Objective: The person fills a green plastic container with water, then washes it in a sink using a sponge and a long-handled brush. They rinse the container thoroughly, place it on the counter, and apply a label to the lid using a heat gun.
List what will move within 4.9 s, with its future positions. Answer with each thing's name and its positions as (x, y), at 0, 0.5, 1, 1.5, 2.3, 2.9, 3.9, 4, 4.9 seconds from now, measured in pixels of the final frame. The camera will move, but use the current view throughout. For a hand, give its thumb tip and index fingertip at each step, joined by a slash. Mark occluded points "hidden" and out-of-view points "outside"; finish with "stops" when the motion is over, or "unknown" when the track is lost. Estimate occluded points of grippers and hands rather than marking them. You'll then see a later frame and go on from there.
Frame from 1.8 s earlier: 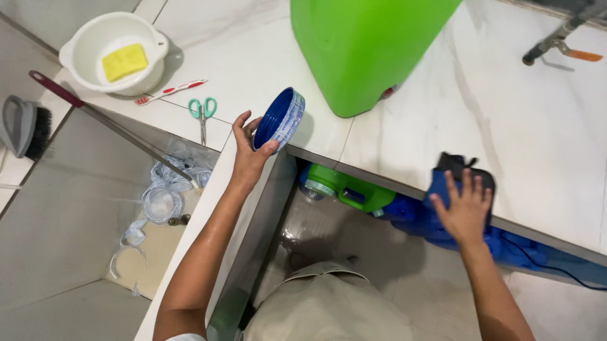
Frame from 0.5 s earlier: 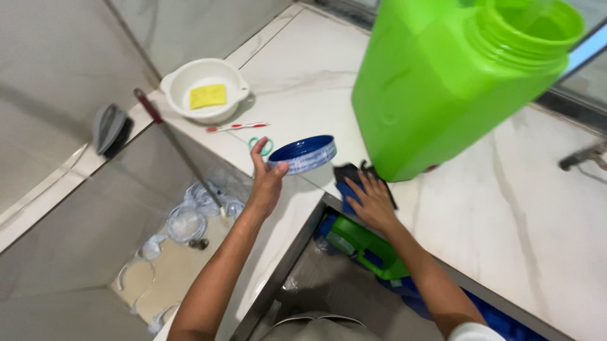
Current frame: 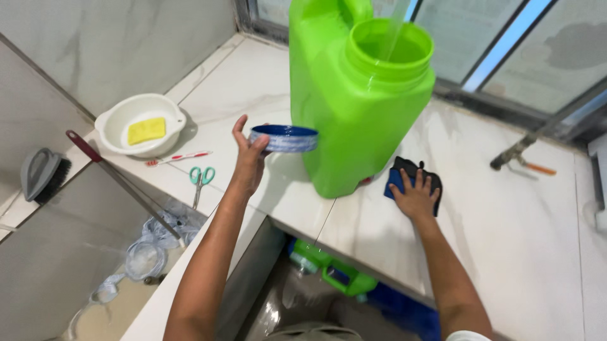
blue lid with printed seal: (284, 138) (266, 139) (265, 119) (319, 0) outside (324, 6) (327, 3) (329, 4) (332, 4)
blue and black cloth: (413, 186) (436, 136) (469, 142) stops
left hand: (265, 138)/(244, 117) (228, 133)/(253, 118) (225, 115)/(260, 99) (317, 4)/outside (323, 11)/outside (327, 14)/outside (329, 17)/outside (329, 18)/outside (335, 16)/outside
right hand: (390, 185)/(402, 168) (372, 120)/(380, 102) (357, 97)/(351, 85) (363, 94)/(358, 81) (364, 98)/(361, 76) (364, 100)/(360, 83) (369, 129)/(374, 111) (366, 120)/(370, 106) (360, 103)/(356, 87)

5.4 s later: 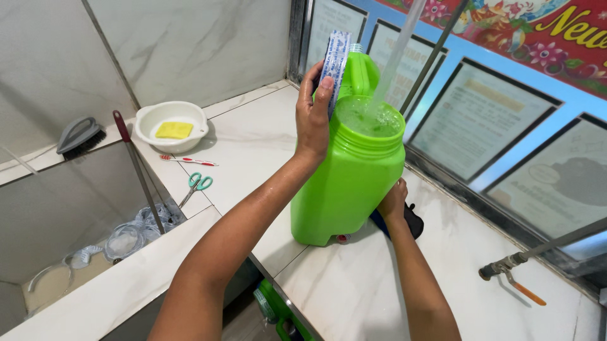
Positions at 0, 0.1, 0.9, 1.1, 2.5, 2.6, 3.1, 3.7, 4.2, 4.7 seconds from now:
blue lid with printed seal: (334, 73) (334, 73) (345, 76) (381, 101) (370, 120) (374, 119) (373, 122) (384, 141) (346, 148) outside
large green water container: (349, 161) (349, 161) (349, 161) (349, 161) (349, 161) (349, 161) (349, 161) (349, 166) (331, 187) (324, 317)
left hand: (327, 82)/(328, 63) (327, 82)/(327, 64) (345, 96)/(335, 62) (393, 133)/(380, 91) (345, 91)/(331, 72) (344, 91)/(327, 77) (345, 107)/(356, 92) (377, 95)/(383, 87) (352, 116)/(351, 106) (291, 235)/(317, 228)
right hand: (372, 187)/(379, 173) (376, 194)/(384, 181) (410, 142)/(413, 134) (428, 80)/(409, 65) (405, 112)/(411, 103) (412, 103)/(398, 103) (407, 123)/(400, 110) (381, 235)/(368, 224) (366, 266)/(350, 257) outside

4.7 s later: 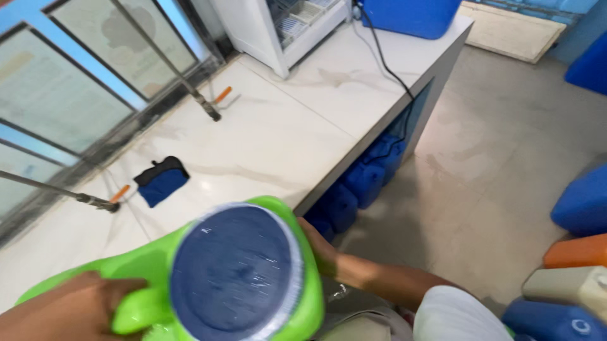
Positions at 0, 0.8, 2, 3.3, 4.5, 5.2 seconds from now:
blue lid with printed seal: (235, 272) (428, 263) (471, 108) outside hidden hidden
large green water container: (190, 279) (397, 278) (464, 143) (461, 2) hidden hidden
left hand: (113, 318)/(112, 288) (341, 250)/(334, 248) (460, 155)/(458, 159) (472, 38)/(472, 39) outside outside
right hand: (286, 224)/(273, 239) (410, 244)/(409, 245) (454, 185)/(460, 168) (491, 61)/(493, 58) outside outside

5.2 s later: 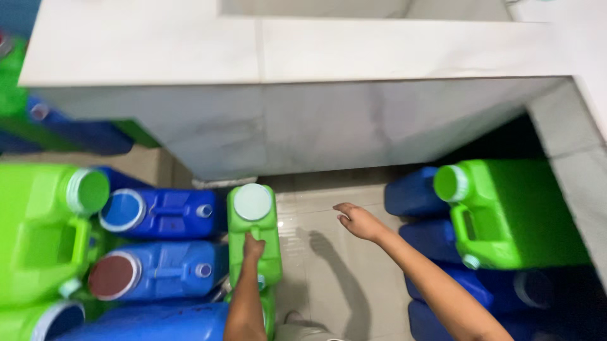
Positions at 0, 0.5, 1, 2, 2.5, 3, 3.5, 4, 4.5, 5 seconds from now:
green container with mint lid: (254, 234) (398, 157) outside (385, 20) (389, 17) (392, 19) (390, 21) (385, 27) (386, 29) (382, 32)
printed plastic seal strip: (252, 219) (439, 109) outside (407, 22) (413, 20) (414, 25) (417, 24) (411, 28) (407, 31) (403, 37)
left hand: (267, 229)/(250, 214) (342, 127)/(333, 106) unknown
right hand: (337, 216)/(331, 205) (491, 161)/(487, 150) (539, 40)/(528, 21) (463, 13)/(447, 39) outside (439, 2)/outside outside (478, 0)/(452, 25) (448, 6)/outside (435, 5)/outside

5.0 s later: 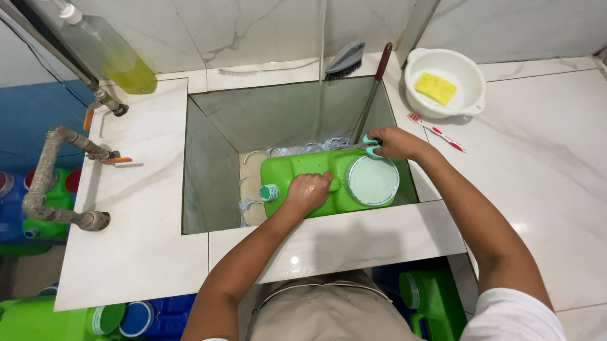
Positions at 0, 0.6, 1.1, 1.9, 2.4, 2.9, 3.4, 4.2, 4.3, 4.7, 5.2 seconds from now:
green container with mint lid: (327, 183) (318, 186) (314, 188) (308, 190) (307, 172) (282, 156) (288, 143) (290, 148) (292, 149) stops
teal-handled scissors: (368, 146) (347, 145) (345, 149) (341, 149) (286, 85) (327, 57) (353, 145) (359, 140) (359, 138) (360, 139) (364, 149)
printed plastic seal strip: (348, 180) (336, 183) (331, 184) (324, 186) (305, 138) (295, 105) hidden hidden hidden hidden hidden
left hand: (325, 190)/(322, 184) (310, 193)/(308, 189) (308, 197)/(303, 191) (301, 201)/(295, 193) (299, 172)/(296, 167) (254, 142)/(245, 144) (280, 95)/(283, 100) (289, 111)/(293, 114) (290, 111)/(294, 115) (296, 114)/(299, 117) (297, 113)/(301, 116)
right hand: (374, 152)/(370, 142) (356, 153)/(351, 146) (353, 155)/(350, 147) (350, 159)/(348, 152) (291, 94)/(293, 86) (331, 64)/(335, 62) (353, 154)/(352, 164) (347, 143)/(354, 137) (347, 143)/(352, 138) (350, 143)/(354, 140) (352, 148)/(356, 146)

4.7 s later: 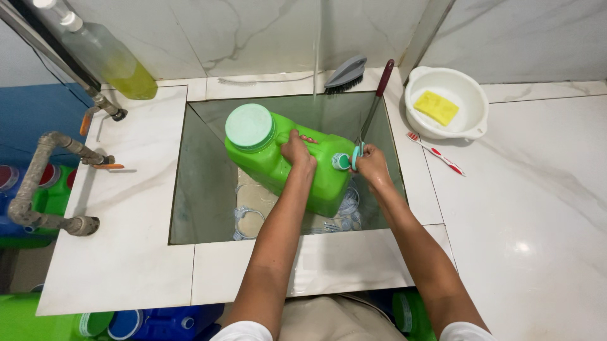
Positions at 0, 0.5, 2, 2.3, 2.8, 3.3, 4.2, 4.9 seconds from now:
green container with mint lid: (291, 161) (292, 160) (283, 167) (289, 181) (319, 173) (312, 180) (279, 166) (272, 176)
teal-handled scissors: (357, 154) (360, 165) (446, 188) stops
yellow sponge: (435, 107) (435, 107) (435, 107) (427, 107) (327, 133) (308, 151) (273, 184) (312, 143)
left hand: (294, 125)/(297, 128) (295, 124)/(299, 127) (269, 148)/(271, 154) (279, 176)/(273, 162) (329, 165)/(318, 158) (322, 179)/(304, 172) (259, 145)/(248, 154) (240, 162)/(232, 173)
right hand: (349, 156)/(353, 153) (351, 161)/(355, 160) (452, 191)/(452, 187) (421, 123)/(428, 91) (334, 142)/(332, 123) (323, 122)/(326, 119) (281, 193)/(272, 180) (307, 154)/(313, 142)

